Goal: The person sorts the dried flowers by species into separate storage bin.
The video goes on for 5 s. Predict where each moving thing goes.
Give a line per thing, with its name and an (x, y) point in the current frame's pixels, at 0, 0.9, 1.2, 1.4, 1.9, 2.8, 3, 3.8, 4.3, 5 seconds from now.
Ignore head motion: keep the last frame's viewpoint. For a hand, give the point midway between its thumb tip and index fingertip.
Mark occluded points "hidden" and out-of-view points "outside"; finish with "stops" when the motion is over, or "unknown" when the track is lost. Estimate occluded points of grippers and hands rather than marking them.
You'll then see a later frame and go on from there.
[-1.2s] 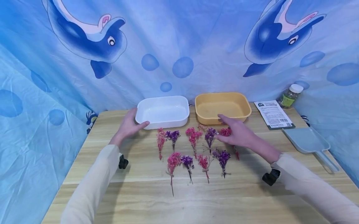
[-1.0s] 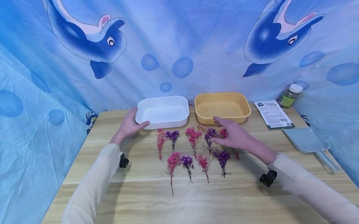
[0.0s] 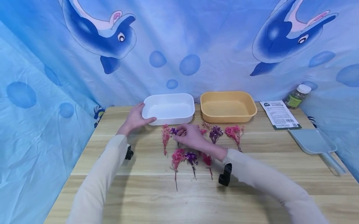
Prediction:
slender pink dried flower sprig: (166, 138) (166, 138) (164, 137) (163, 137) (163, 137) (163, 137) (165, 134) (169, 113) (164, 108) (163, 109)
right hand: (172, 135) (159, 139) (158, 140) (158, 140) (159, 140) (160, 140) (162, 138) (170, 118) (165, 112) (164, 111)

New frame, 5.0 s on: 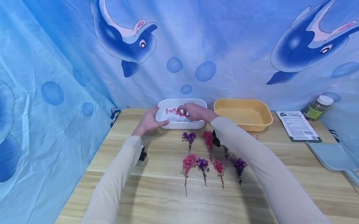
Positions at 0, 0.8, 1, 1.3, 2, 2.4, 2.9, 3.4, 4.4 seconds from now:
slender pink dried flower sprig: (177, 113) (175, 121) stops
right hand: (178, 114) (182, 110) (190, 110) (204, 123) (210, 140) (206, 142) (205, 143) (207, 142) (206, 139)

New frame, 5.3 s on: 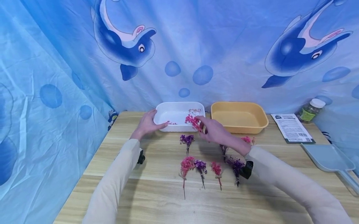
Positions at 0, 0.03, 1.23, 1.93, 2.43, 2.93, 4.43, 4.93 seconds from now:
branching pink dried flower sprig: (194, 122) (193, 121) (181, 114) (180, 118) (177, 120) stops
right hand: (194, 127) (193, 126) (181, 114) (178, 117) (178, 117) (182, 111) (253, 137) (252, 149)

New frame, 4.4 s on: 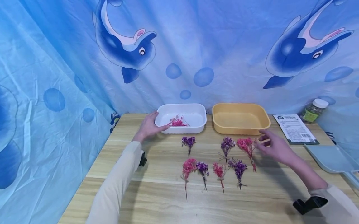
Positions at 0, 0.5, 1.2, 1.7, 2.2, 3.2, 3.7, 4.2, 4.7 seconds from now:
fan-shaped pink dried flower sprig: (247, 147) (247, 147) (247, 147) (247, 147) (248, 146) (251, 143) (248, 134) (236, 127) (224, 122)
right hand: (255, 138) (253, 150) (249, 150) (249, 151) (250, 152) (254, 149) (252, 141) (240, 134) (229, 127)

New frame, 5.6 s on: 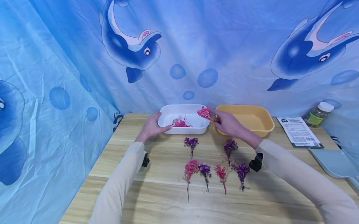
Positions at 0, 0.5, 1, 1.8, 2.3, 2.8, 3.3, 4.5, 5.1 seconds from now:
fan-shaped pink dried flower sprig: (205, 114) (195, 110) (188, 110) (185, 116) stops
right hand: (208, 115) (198, 111) (190, 110) (188, 115) (187, 117) (190, 114) (194, 116) (188, 172) (185, 177)

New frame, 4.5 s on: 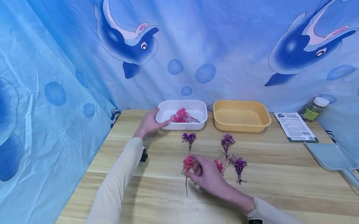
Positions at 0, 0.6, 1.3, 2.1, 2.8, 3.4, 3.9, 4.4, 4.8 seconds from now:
long-stemmed pink dried flower sprig: (188, 164) (188, 164) (187, 165) (186, 165) (181, 161) (186, 143) (194, 125) (194, 112) (190, 108)
right hand: (186, 167) (183, 172) (181, 169) (184, 170) (180, 167) (187, 152) (194, 132) (193, 116) (189, 110)

